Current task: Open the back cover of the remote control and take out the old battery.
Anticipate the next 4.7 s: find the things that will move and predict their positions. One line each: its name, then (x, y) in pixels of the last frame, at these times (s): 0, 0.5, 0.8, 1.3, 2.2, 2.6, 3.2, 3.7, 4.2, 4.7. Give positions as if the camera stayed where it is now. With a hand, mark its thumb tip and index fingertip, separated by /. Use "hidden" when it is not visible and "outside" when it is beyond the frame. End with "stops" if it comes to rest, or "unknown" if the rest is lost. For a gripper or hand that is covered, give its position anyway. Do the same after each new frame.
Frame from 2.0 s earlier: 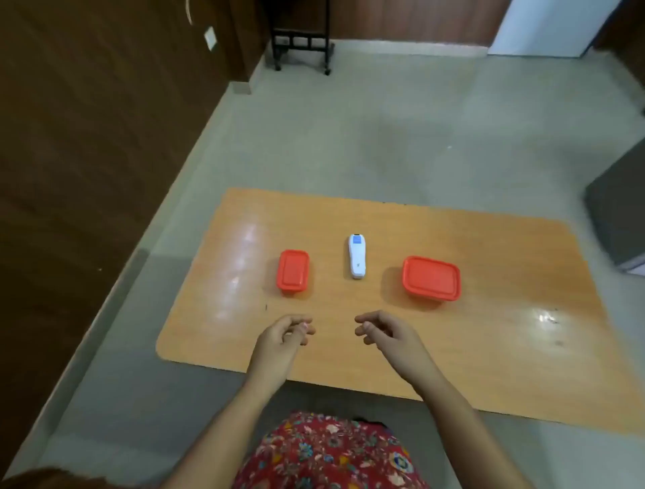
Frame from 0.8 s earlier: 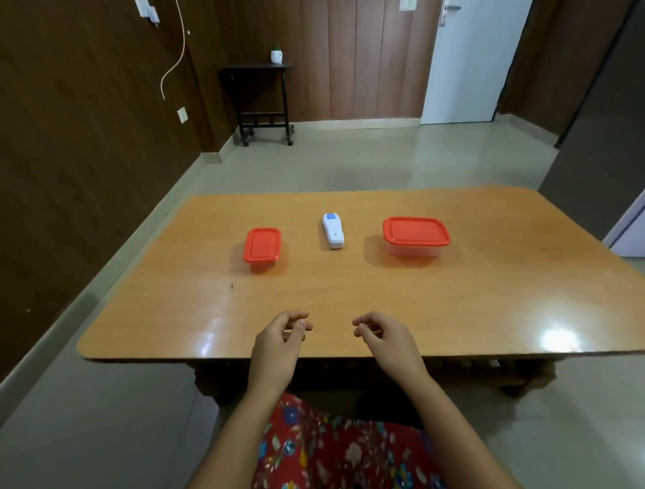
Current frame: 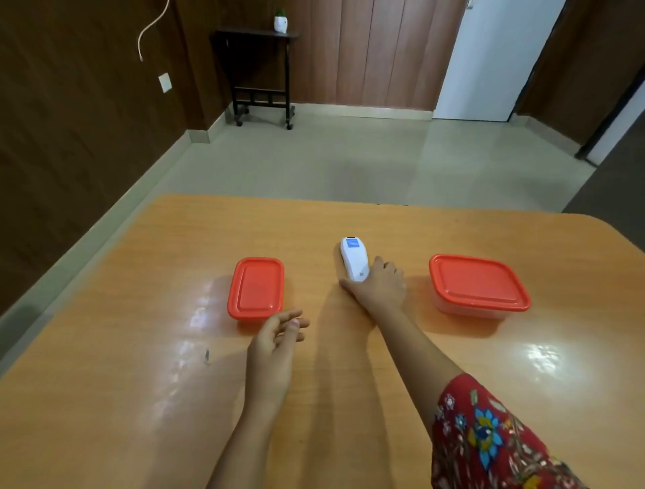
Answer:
white remote control: (355, 259) (342, 325) (348, 341) (349, 389) (336, 382) (353, 342) (312, 334) (303, 330) (322, 338) (339, 340)
white battery cover: (359, 271) (369, 344) (381, 336) (336, 352) (328, 348) (388, 336) (347, 364) (426, 337) (429, 342) (429, 342)
blue battery: hidden hidden hidden hidden hidden hidden hidden (329, 347) (346, 363) (351, 362)
blue battery: hidden hidden hidden hidden hidden hidden hidden (321, 350) (337, 363) (337, 360)
left hand: (295, 320)/(304, 310) (276, 304)/(313, 307) (324, 340)/(319, 324) (324, 336)/(327, 332) (328, 324)/(325, 318) (329, 342)/(324, 334) (296, 325)/(294, 313) (291, 318)/(298, 310) (319, 328)/(324, 316) (341, 340)/(350, 330)
right hand: (344, 277)/(374, 265) (352, 357)/(349, 332) (372, 352)/(380, 330) (335, 369)/(330, 363) (328, 362)/(321, 374) (363, 341)/(369, 331) (326, 371)/(358, 360) (411, 334)/(445, 341) (332, 360)/(339, 348) (340, 362)/(349, 367)

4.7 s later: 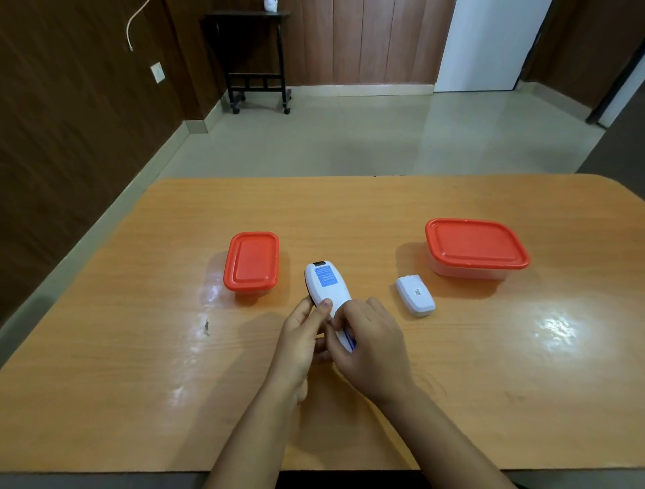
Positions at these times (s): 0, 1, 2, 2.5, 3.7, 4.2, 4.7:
white remote control: (334, 303) (308, 303) (317, 307) (325, 318) (313, 305) (315, 305) (337, 295)
blue battery: (342, 320) (352, 317) (401, 296) stops
blue battery: (330, 321) (329, 317) (327, 331) (325, 346) (340, 324) (394, 304) (391, 302)
left hand: (333, 302)/(343, 292) (303, 290)/(309, 281) (317, 289)/(324, 278) (331, 297)/(340, 307) (311, 289)/(321, 283) (307, 289)/(319, 283) (326, 298)/(329, 281)
right hand: (333, 323)/(343, 327) (339, 315)/(348, 311) (338, 339)/(326, 307) (324, 359)/(328, 335) (339, 328)/(329, 317) (394, 297)/(404, 306) (341, 328)/(353, 313)

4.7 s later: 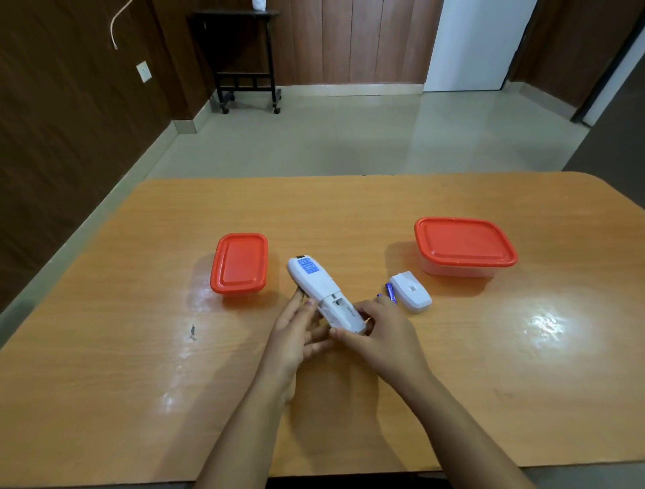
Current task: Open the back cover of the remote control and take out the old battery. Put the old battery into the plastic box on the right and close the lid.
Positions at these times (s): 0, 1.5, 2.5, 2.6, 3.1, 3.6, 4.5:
white remote control: (326, 296) (367, 296) stops
large clear plastic box: (461, 265) (467, 352) (461, 359) (458, 357) (458, 358) (471, 345) (468, 343)
large red lid: (466, 242) (474, 322) (457, 340) (456, 332) (462, 309) (539, 292) (516, 288)
left hand: (315, 300)/(317, 282) (435, 375)/(405, 302) (462, 401)/(424, 313) (463, 400)/(420, 309) (459, 396)/(423, 327) (467, 404)/(407, 299) (334, 295)/(341, 282)
right hand: (330, 329)/(343, 314) (518, 330)/(527, 324) (487, 287)/(495, 289) (491, 282)/(500, 281) (522, 271)/(524, 269) (561, 310)/(558, 303) (386, 290)/(384, 271)

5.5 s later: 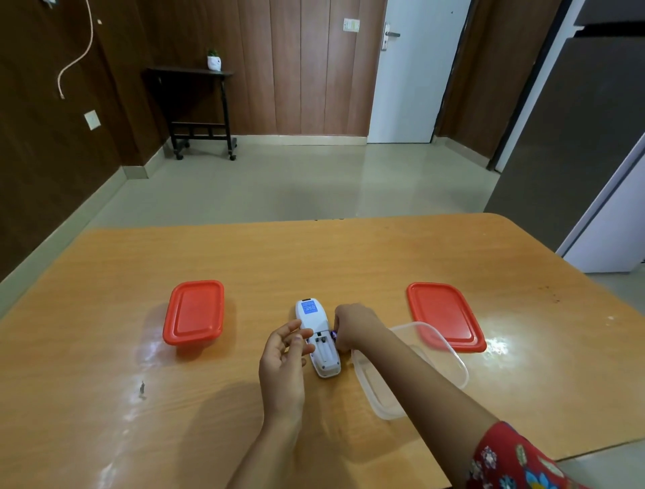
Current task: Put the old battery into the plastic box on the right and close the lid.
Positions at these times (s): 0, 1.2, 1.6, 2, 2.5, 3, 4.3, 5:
blue battery: (335, 337) (373, 387) (373, 387) (373, 387) hidden hidden hidden hidden
large clear plastic box: (410, 369) (410, 369) (410, 369) (404, 382) (407, 381) (402, 388) (414, 405) (495, 251)
large red lid: (445, 317) (445, 317) (443, 309) (420, 357) (407, 368) (403, 374) (419, 381) (502, 234)
left hand: (296, 335)/(303, 321) (341, 340)/(348, 329) (340, 342)/(347, 329) (350, 352)/(353, 337) (357, 352)/(357, 344) (348, 356)/(351, 350) (377, 400)/(359, 375) (437, 281)/(424, 266)
right hand: (339, 333)/(340, 326) (435, 292)/(442, 288) (416, 313)/(450, 288) (446, 402)/(389, 319) (440, 407)/(381, 329) (426, 325)/(421, 347) (448, 383)/(447, 379) (504, 246)/(508, 247)

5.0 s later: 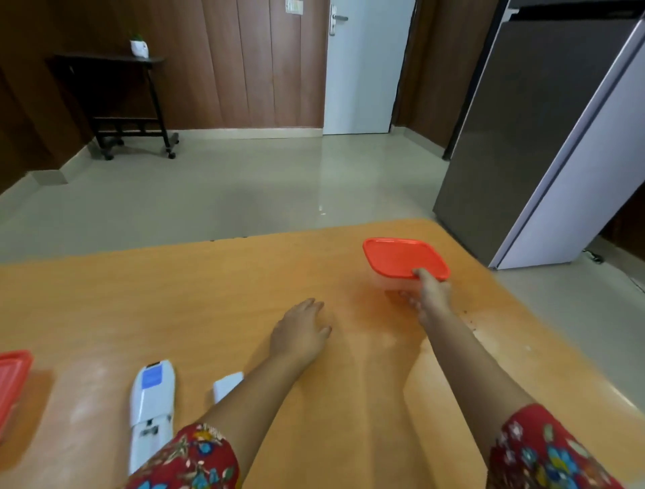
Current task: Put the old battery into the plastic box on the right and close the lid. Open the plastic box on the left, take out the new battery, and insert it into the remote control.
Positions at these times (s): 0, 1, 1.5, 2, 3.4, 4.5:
large clear plastic box: (403, 275) (396, 248) stops
large red lid: (405, 258) (399, 232) stops
small red lid: (9, 385) (9, 385) (9, 385) (9, 385) outside outside
left hand: (330, 320)/(322, 298) (323, 307)/(319, 286) (265, 380)/(274, 368) outside outside outside
right hand: (411, 270)/(417, 270) (405, 236)/(418, 246) (339, 370)/(318, 364) outside outside/(82, 440) outside/(18, 479)

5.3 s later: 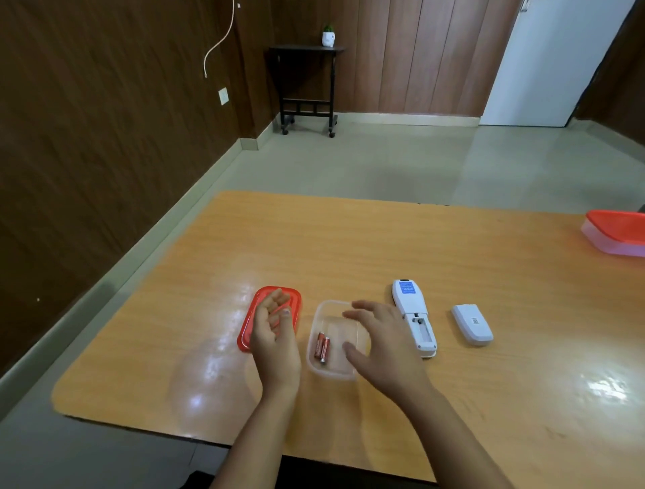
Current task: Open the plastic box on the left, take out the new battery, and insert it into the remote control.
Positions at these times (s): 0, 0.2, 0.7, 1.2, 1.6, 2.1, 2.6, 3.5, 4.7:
white remote control: (414, 317) (414, 317) (414, 317) (414, 316) (389, 296) (330, 302) (342, 303) (348, 306) (280, 304)
red battery: (326, 350) (326, 349) (375, 310) (385, 318) (393, 324) (403, 331) (413, 299) (364, 333) (288, 324)
left hand: (282, 309)/(282, 292) (285, 312)/(286, 295) (285, 310)/(288, 293) (328, 312)/(335, 292) (342, 305)/(346, 287) (321, 298)/(348, 293) (337, 302)/(356, 292) (341, 303)/(365, 301) (263, 296)/(288, 286)
right hand: (345, 344)/(343, 312) (315, 358)/(324, 329) (369, 323)/(369, 296) (411, 336)/(433, 330) (388, 321)/(392, 324) (397, 330)/(382, 307) (418, 295)/(399, 291) (370, 320)/(364, 315) (335, 339)/(339, 314)

